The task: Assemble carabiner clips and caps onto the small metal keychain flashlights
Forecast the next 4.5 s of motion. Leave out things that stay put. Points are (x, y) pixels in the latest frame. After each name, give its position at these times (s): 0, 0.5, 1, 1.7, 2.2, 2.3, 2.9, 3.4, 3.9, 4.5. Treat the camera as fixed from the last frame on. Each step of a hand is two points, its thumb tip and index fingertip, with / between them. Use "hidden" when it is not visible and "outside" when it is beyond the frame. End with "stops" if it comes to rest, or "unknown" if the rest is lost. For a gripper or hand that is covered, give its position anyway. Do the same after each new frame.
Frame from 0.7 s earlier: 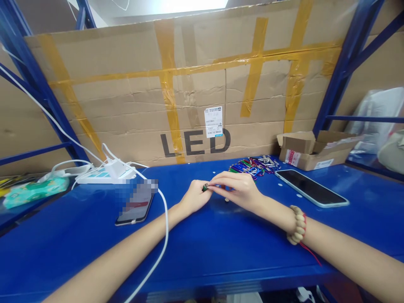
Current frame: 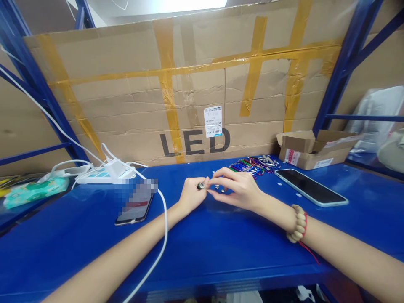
silver button battery: (223, 191) (223, 191) (222, 191) (219, 191) (219, 189) (221, 188) (221, 189) (206, 183) (206, 186) hidden
left hand: (208, 183)/(201, 193) (205, 176)/(199, 189) (206, 177)/(200, 190) (210, 180)/(203, 194) (210, 181)/(203, 194) (210, 181)/(202, 194) (210, 181)/(204, 195) (208, 184)/(207, 195) (206, 189)/(212, 195) (204, 175)/(199, 188)
right hand: (211, 188)/(207, 185) (217, 184)/(219, 182) (223, 192)/(224, 191) (220, 191)/(221, 191) (221, 189)/(222, 191) (223, 189)/(221, 189) (222, 189)/(224, 190) (212, 183)/(207, 182) (211, 188)/(205, 188) (215, 200)/(221, 194)

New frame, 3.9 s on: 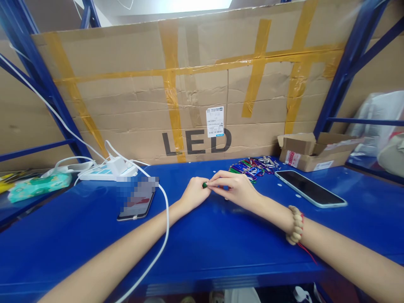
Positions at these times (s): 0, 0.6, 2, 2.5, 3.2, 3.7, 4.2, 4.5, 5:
green metal keychain flashlight: (205, 185) (198, 179) (205, 186) (192, 177) (206, 187) (210, 194) (213, 197) (206, 184) (200, 181)
silver button battery: (227, 199) hidden (210, 184) hidden hidden hidden hidden hidden hidden
left hand: (207, 188)/(212, 194) (205, 174)/(200, 187) (209, 187)/(210, 196) (199, 174)/(196, 184) (211, 185)/(209, 197) (212, 193)/(216, 203) (213, 198)/(221, 203) (212, 181)/(212, 194) (209, 175)/(202, 186)
right hand: (212, 187)/(206, 187) (215, 198)/(221, 194) (211, 186)/(210, 185) (215, 188)/(214, 185) (215, 181)/(213, 182) (214, 190)/(217, 191) (212, 193)/(225, 206) (215, 176)/(224, 193) (230, 206)/(225, 196)

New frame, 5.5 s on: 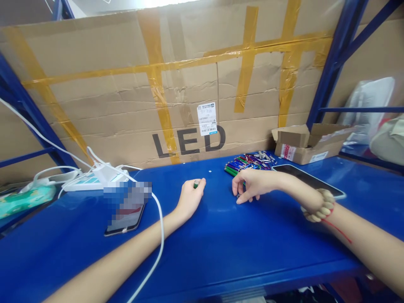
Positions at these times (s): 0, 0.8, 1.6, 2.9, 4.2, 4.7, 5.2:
green metal keychain flashlight: (196, 185) hidden (205, 190) (209, 195) (210, 186) (209, 185) (212, 190)
small flashlight end cap: hidden (211, 187) (208, 187) (212, 193) (218, 181) (217, 182) (218, 188)
right hand: (235, 205)/(236, 198) (212, 188)/(211, 190) (209, 186)/(207, 184) (210, 193)/(219, 207) (217, 180)/(224, 194) (220, 182)/(221, 183) (218, 188)/(222, 190)

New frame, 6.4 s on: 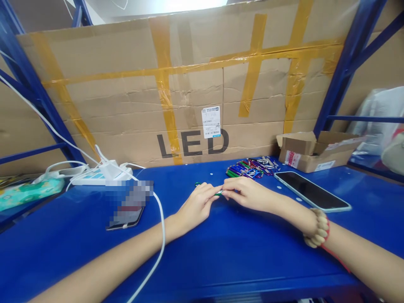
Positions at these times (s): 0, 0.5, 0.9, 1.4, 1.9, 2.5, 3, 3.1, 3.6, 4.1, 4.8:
green metal keychain flashlight: (217, 194) (216, 191) (199, 177) (193, 181) (201, 186) (201, 188) (206, 191) (206, 191) (205, 189) (204, 188) (206, 190)
green carabiner clip: (198, 184) (198, 184) (198, 184) (198, 184) (207, 195) (210, 199) (211, 203) (211, 203) (209, 204) (206, 200) (216, 200)
small flashlight end cap: (222, 191) (221, 189) (201, 173) (194, 176) (203, 181) (204, 184) (209, 187) stops
left hand: (217, 194)/(228, 190) (216, 193)/(226, 190) (202, 178)/(205, 178) (197, 185)/(196, 185) (207, 192)/(204, 190) (207, 191)/(204, 191) (212, 195)/(208, 196) (211, 195)/(209, 196) (211, 192)/(208, 193) (210, 189)/(208, 191) (215, 188)/(211, 194)
right hand: (221, 192)/(226, 201) (216, 187)/(225, 200) (218, 176)/(222, 191) (218, 179)/(223, 191) (217, 189)/(216, 188) (215, 200)/(212, 195) (218, 201)/(216, 201) (218, 202)/(216, 202) (215, 201)/(214, 201) (214, 199)/(213, 193) (213, 201)/(217, 207)

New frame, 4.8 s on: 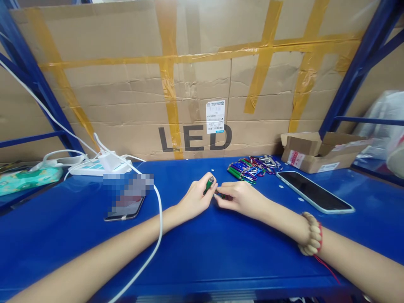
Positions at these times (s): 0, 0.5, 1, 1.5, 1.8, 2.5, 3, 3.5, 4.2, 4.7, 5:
green metal keychain flashlight: (208, 185) (208, 188) (210, 189) (206, 185) (209, 189) (211, 194) (217, 199) (225, 199) (221, 184) (217, 182) (219, 185)
green carabiner clip: (222, 195) (224, 177) (219, 182) (216, 182) (216, 187) (219, 201) (228, 216) (249, 214) (243, 206) (239, 201) (234, 203)
small flashlight end cap: (211, 179) (212, 185) (213, 185) (211, 182) (215, 187) (215, 194) (225, 208) hidden hidden hidden hidden
left hand: (217, 184)/(213, 189) (215, 188)/(205, 195) (214, 189)/(211, 197) (209, 186)/(206, 192) (208, 190)/(211, 189) (208, 195)/(213, 180) (206, 189)/(210, 185) (204, 182)/(205, 180) (211, 175)/(209, 189) (195, 166)/(198, 172) (196, 169)/(200, 171)
right hand: (215, 196)/(218, 203) (221, 179)/(222, 187) (216, 185)/(218, 192) (215, 186)/(223, 197) (218, 191)/(210, 179) (213, 186)/(208, 184) (213, 187)/(208, 189) (221, 203)/(224, 199) (216, 185)/(209, 182) (217, 184)/(208, 183) (215, 187)/(208, 187)

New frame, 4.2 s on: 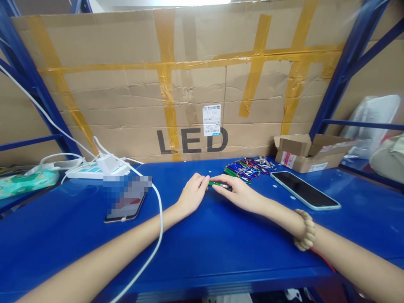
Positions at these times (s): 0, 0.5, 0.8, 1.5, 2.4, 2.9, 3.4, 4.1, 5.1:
green metal keychain flashlight: (218, 184) (214, 183) (216, 186) (213, 187) (216, 192) (216, 192) (218, 190) (218, 186) (219, 184)
green carabiner clip: (239, 205) (235, 200) (231, 203) (227, 203) hidden hidden hidden hidden hidden
left hand: (208, 176)/(207, 190) (193, 168)/(196, 173) (194, 170)/(198, 172) (196, 170)/(200, 172) (199, 172)/(202, 174) (200, 172)/(204, 175) (201, 173)/(205, 178) (202, 174)/(206, 179) (196, 172)/(199, 175)
right hand: (213, 186)/(206, 182) (214, 184)/(206, 184) (213, 187)/(206, 188) (212, 188)/(203, 187) (210, 196)/(208, 196) (211, 194)/(206, 195) (210, 193)/(210, 194) (212, 189)/(209, 190) (222, 186)/(218, 181)

